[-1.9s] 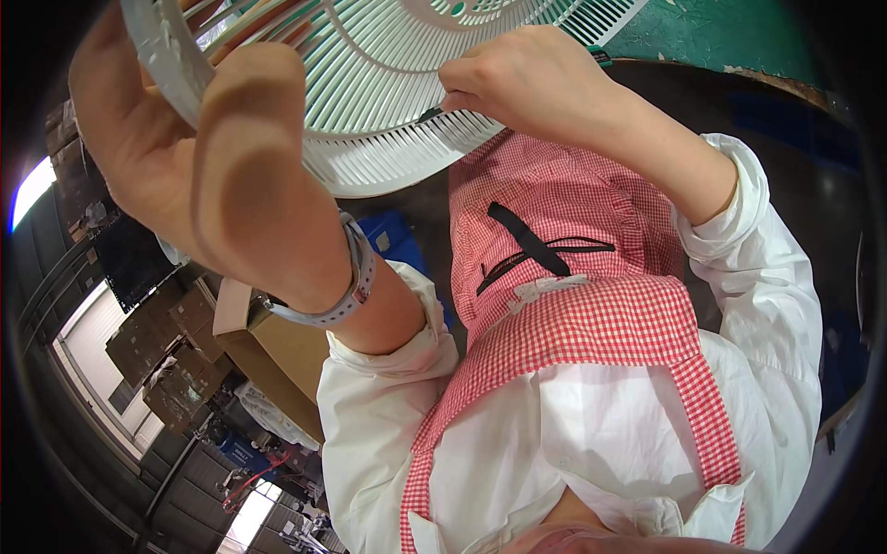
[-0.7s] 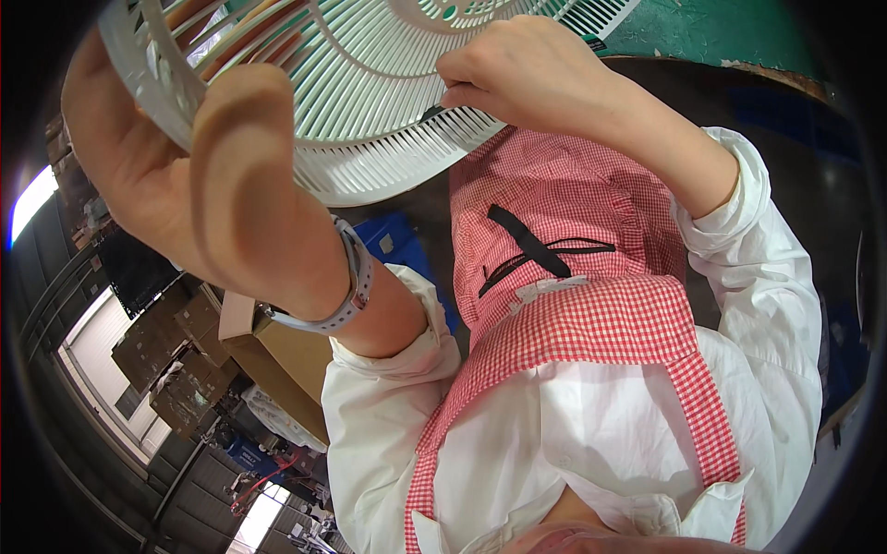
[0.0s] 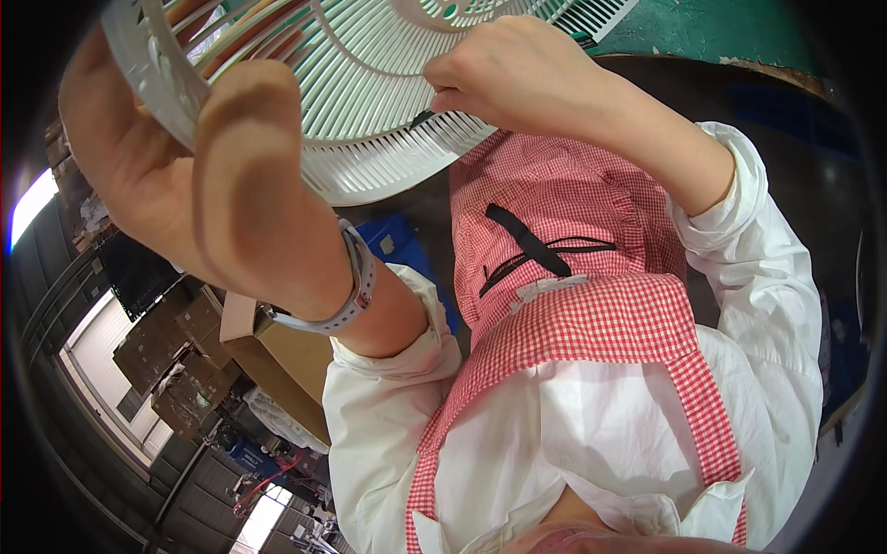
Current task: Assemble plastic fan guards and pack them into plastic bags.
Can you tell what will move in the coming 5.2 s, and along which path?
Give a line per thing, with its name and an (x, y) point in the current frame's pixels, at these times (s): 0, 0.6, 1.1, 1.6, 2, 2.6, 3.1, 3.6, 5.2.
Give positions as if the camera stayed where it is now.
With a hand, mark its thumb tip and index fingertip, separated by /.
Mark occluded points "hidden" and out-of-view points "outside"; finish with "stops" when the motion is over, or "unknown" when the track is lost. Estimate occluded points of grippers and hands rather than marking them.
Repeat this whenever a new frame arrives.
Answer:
white rear fan guard with center hole: (388, 66) (379, 75) (394, 73) (402, 68) (401, 69) (403, 69) (407, 67) (420, 70) outside
green utility knife: (502, 82) (504, 78) (525, 96) (525, 91) (528, 73) (530, 90) (536, 77) (536, 73) hidden
left hand: (211, 91)/(115, 65) (226, 78)/(145, 50) (230, 66)/(138, 33) (220, 75)/(135, 50) (239, 42)/(131, 36) (226, 62)/(145, 47) (217, 71)/(154, 52) (233, 57)/(190, 16) (575, 109)/(601, 82)
right hand: (440, 99)/(460, 84) (501, 89)/(482, 75) (488, 122)/(501, 101) (478, 121)/(485, 102) (480, 103)/(491, 83) (487, 118)/(504, 98) (492, 104)/(505, 82) (492, 103)/(504, 81) unknown

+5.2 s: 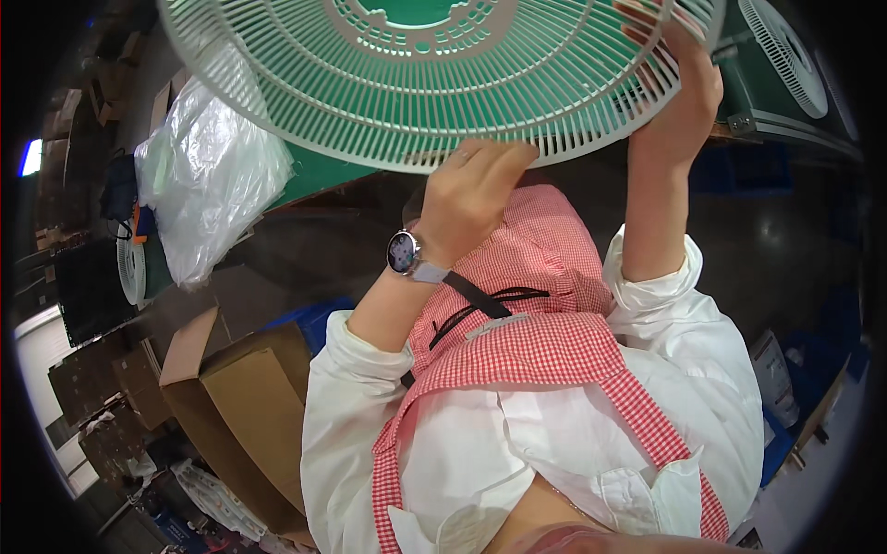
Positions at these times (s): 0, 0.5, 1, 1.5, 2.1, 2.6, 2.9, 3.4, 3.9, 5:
white rear fan guard with center hole: (427, 48) (424, 53) (413, 57) (447, 49) (465, 34) (468, 33) (471, 34) (471, 37) (418, 72) (418, 87)
green utility knife: (715, 58) outside outside outside outside outside outside outside (570, 32) (589, 41)
left hand: (512, 167)/(530, 143) (411, 72)/(359, 38) (432, 45)/outside (445, 81)/(433, 23) (472, 49)/(462, 33) (481, 55)/(476, 28) (461, 60)/(471, 13) (369, 43)/(426, 14) (272, 49)/(238, 36) (315, 164)/(239, 107)
right hand: (703, 47)/(665, 2) outside outside outside outside outside outside outside (561, 39)/(570, 25) outside

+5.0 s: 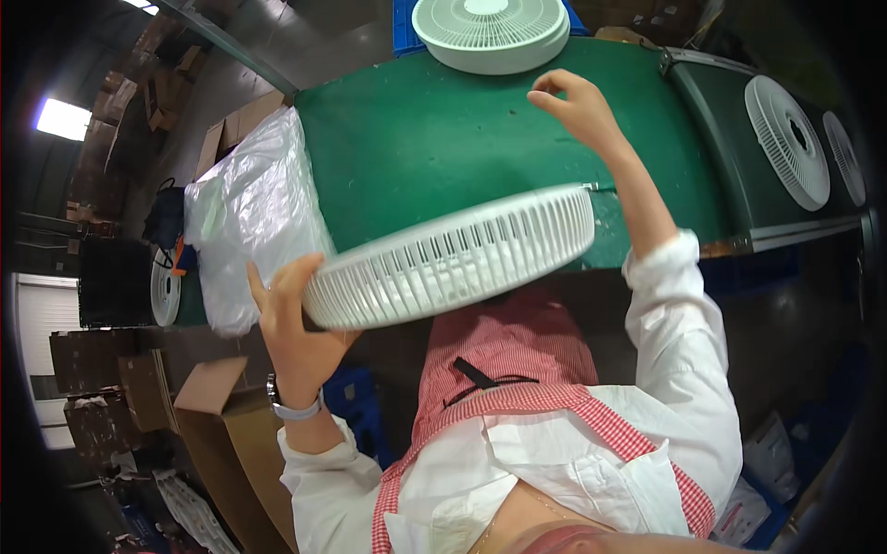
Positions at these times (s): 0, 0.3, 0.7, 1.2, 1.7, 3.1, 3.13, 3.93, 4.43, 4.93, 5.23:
white rear fan guard with center hole: (450, 258) (412, 194) (410, 158) (412, 161) (428, 162) (430, 153) (431, 153) (444, 156) (450, 153) stops
white front fan guard with solid hub: (488, 12) (483, 3) outside (397, 7) (407, 11) (385, 13) (386, 12) (438, 2) (439, 3) (448, 29) (444, 33)
left hand: (368, 306)/(311, 257) (324, 246)/(309, 197) (343, 223)/(345, 158) (374, 196)/(397, 160) (404, 217)/(413, 157) (440, 199)/(424, 126) (440, 197)/(425, 128) (430, 202)/(427, 170) (431, 205)/(421, 156) (439, 212)/(432, 154) (443, 214)/(434, 160)
right hand: (535, 99)/(539, 100) (509, 67)/(493, 27) outside (468, 51)/(428, 6) (507, 76)/(474, 50) (459, 69)/(459, 100) (456, 69)/(457, 99) (477, 53)/(473, 82) (471, 71)/(467, 90) (488, 97)/(441, 61) (480, 102)/(435, 66)

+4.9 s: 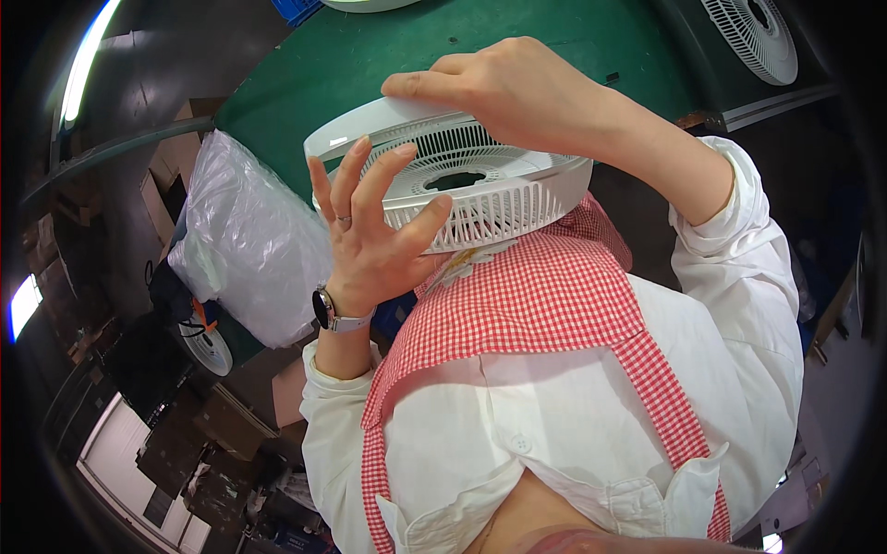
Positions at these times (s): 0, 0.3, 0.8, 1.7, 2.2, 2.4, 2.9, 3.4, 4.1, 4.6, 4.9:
white rear fan guard with center hole: (460, 188) (459, 190) (451, 202) (442, 197) (445, 162) (445, 133) (446, 128) (462, 113) (414, 171) (390, 194) (394, 185)
white front fan guard with solid hub: (443, 137) (443, 141) (440, 158) (434, 147) (425, 123) (423, 91) (423, 88) (456, 76) (398, 135) (367, 161) (369, 155)
left hand: (467, 239)/(448, 207) (471, 238)/(450, 210) (467, 225)/(414, 202) (472, 204)/(427, 216) (510, 157)/(482, 89) (481, 108)/(439, 56) (489, 120)/(438, 59) (397, 171)/(334, 101) (384, 209)/(317, 163) (381, 224)/(309, 195) (394, 212)/(315, 187)
right hand: (461, 102)/(397, 86) (455, 111)/(393, 95) (450, 151)/(431, 135) (471, 177)/(440, 146) (558, 153)/(541, 60) (575, 117)/(566, 38) (582, 110)/(562, 29) (491, 134)/(471, 59) (435, 190)/(374, 128) (462, 190)/(406, 164) (461, 175)/(403, 151)

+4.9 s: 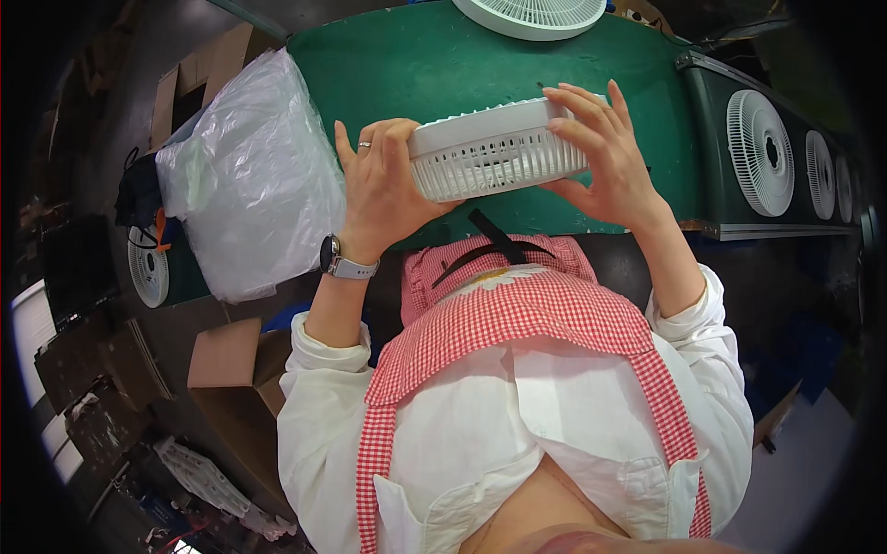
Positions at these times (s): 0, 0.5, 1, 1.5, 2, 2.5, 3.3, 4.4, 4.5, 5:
white rear fan guard with center hole: (492, 162) (496, 162) (488, 156) (480, 160) (503, 153) (505, 164) (485, 165) (481, 170) (482, 179) (487, 196)
white front fan guard with solid hub: (485, 126) (492, 126) (486, 116) (478, 121) (504, 114) (506, 127) (486, 126) (483, 131) (487, 138) (494, 149)
left hand: (463, 191)/(420, 126) (462, 188)/(425, 122) (478, 192)/(456, 97) (498, 185)/(475, 103) (419, 194)/(393, 120) (491, 189)/(466, 114) (497, 189)/(483, 105) (503, 199)/(515, 139) (500, 206)/(514, 162) (489, 226)/(499, 189)
right hand: (546, 182)/(533, 135) (545, 179)/(559, 107) (544, 183)/(536, 136) (530, 188)/(516, 138) (578, 182)/(596, 108) (556, 190)/(584, 127) (536, 196)/(531, 144) (536, 206)/(531, 154) (538, 209)/(536, 159) (546, 224)/(534, 184)

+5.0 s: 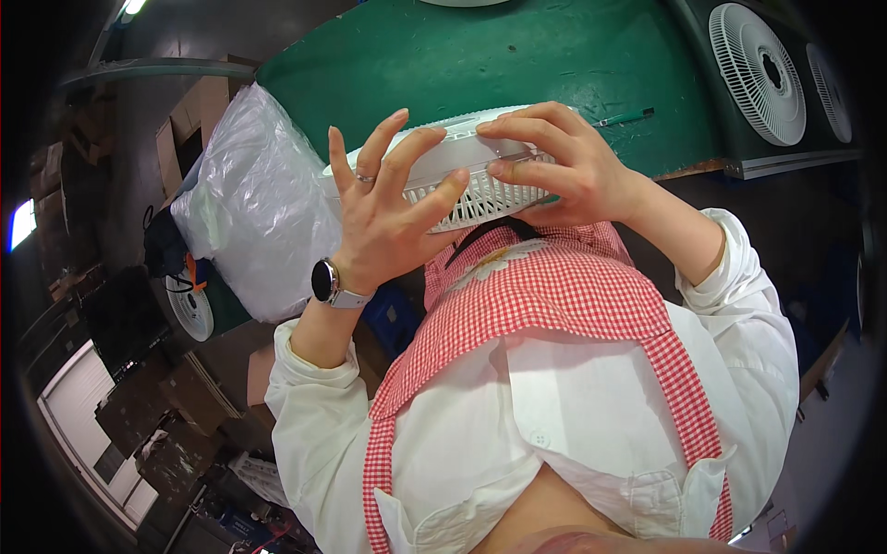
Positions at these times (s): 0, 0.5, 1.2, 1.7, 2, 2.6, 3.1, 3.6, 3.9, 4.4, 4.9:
white rear fan guard with center hole: (455, 194) (460, 205) (463, 206) (446, 188) (440, 182) (421, 169) (385, 181) (481, 119) (465, 131) stops
white front fan guard with solid hub: (450, 144) (456, 147) (458, 150) (442, 145) (437, 141) (415, 133) (375, 153) (483, 122) (473, 134) stops
clear plastic bag: (256, 205) (256, 205) (256, 205) (256, 205) (256, 205) (256, 205) (256, 205) (256, 205) (256, 205) (241, 269) (231, 276)
left hand: (465, 222)/(460, 188) (453, 236)/(451, 201) (468, 237)/(467, 206) (461, 214)/(477, 175) (469, 206)/(469, 170) (393, 204)/(348, 148) (418, 197)/(390, 134) (373, 226)/(364, 220) (325, 232)/(316, 232) (299, 234)/(297, 235) (298, 248)/(295, 244)
right hand: (529, 206)/(494, 174) (541, 210)/(499, 184) (553, 214)/(516, 193) (518, 200)/(490, 170) (506, 199)/(477, 162) (483, 179)/(464, 82) (458, 184)/(440, 114) (559, 90)/(568, 79) (436, 137)/(429, 122) (314, 247)/(324, 225) (292, 245)/(309, 247)

